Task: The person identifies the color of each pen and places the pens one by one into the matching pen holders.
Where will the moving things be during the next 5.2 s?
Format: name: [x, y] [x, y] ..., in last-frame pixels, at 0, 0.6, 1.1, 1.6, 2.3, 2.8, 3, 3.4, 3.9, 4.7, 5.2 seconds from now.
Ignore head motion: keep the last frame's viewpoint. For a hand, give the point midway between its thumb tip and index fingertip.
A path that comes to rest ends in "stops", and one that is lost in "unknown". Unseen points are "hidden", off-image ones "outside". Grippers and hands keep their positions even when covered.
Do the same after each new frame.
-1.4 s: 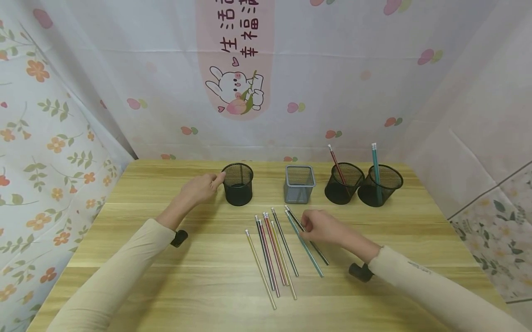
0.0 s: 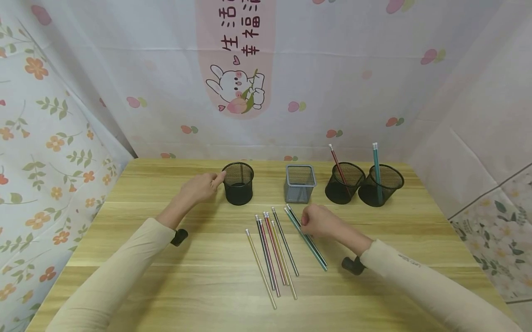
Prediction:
black pencil: [308, 236] [312, 235] [322, 234] [325, 228] [328, 203] [325, 182] [324, 177] [324, 154] [313, 149] [301, 171] [292, 172]
right hand: [307, 229] [310, 231] [319, 229] [324, 222] [329, 198] [328, 180] [327, 174] [329, 152] [318, 145] [305, 166] [315, 169]

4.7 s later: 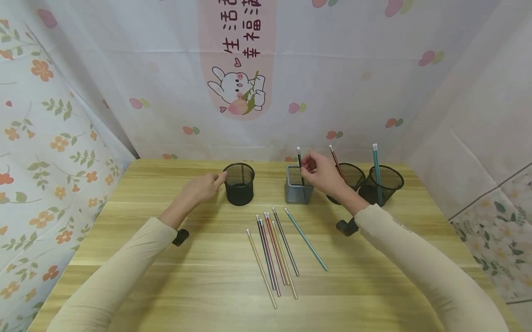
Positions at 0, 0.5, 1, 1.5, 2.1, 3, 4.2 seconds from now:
right hand: [305, 167] [315, 169] [318, 194] [311, 220] [299, 227] [302, 229] [309, 224]

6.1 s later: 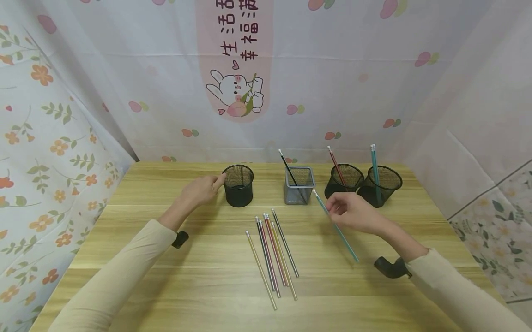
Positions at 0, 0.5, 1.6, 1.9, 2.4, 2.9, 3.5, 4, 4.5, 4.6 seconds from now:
teal pencil: [335, 225] [342, 219] [360, 196] [370, 187] [389, 163] [394, 152] [382, 170] [376, 171] stops
right hand: [334, 215] [340, 209] [363, 187] [374, 178] [395, 155] [405, 145] [390, 159] [385, 163] [380, 172] [376, 174]

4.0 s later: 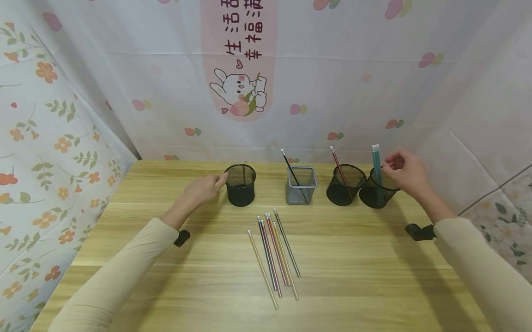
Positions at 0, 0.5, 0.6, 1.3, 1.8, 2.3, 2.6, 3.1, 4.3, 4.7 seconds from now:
black pencil with pale stripes: [288, 243] [288, 243] [288, 243] [288, 243] [288, 243] [288, 243] [288, 243] [288, 243] [296, 240] [303, 242]
right hand: [388, 164] [383, 173] [379, 175] [352, 195] [333, 211] [316, 223] [304, 229] [289, 229] [291, 230] [299, 231]

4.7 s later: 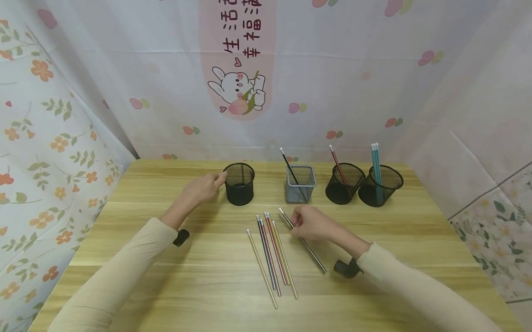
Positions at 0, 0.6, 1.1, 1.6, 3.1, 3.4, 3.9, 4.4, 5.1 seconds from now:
black pencil with pale stripes: [303, 241] [306, 238] [311, 226] [310, 205] [303, 171] [295, 172] stops
right hand: [298, 230] [302, 226] [308, 214] [308, 195] [310, 163] [307, 167] [311, 182] [308, 200] [295, 227]

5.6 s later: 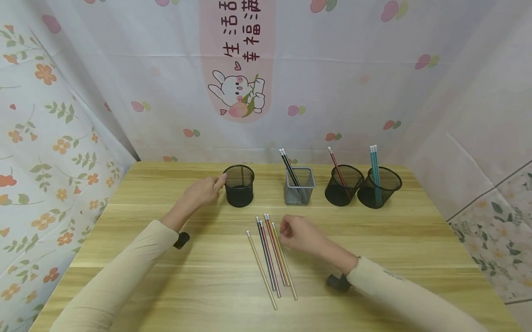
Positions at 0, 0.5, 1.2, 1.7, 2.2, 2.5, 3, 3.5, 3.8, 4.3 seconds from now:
yellow pencil: [284, 261] [286, 261] [295, 256] [299, 258] [304, 251] [305, 245] [298, 229] [285, 205] [279, 192] [262, 171]
right hand: [284, 236] [282, 237] [284, 239] [288, 240] [295, 230] [297, 223] [295, 209] [287, 195] [282, 183] [267, 160]

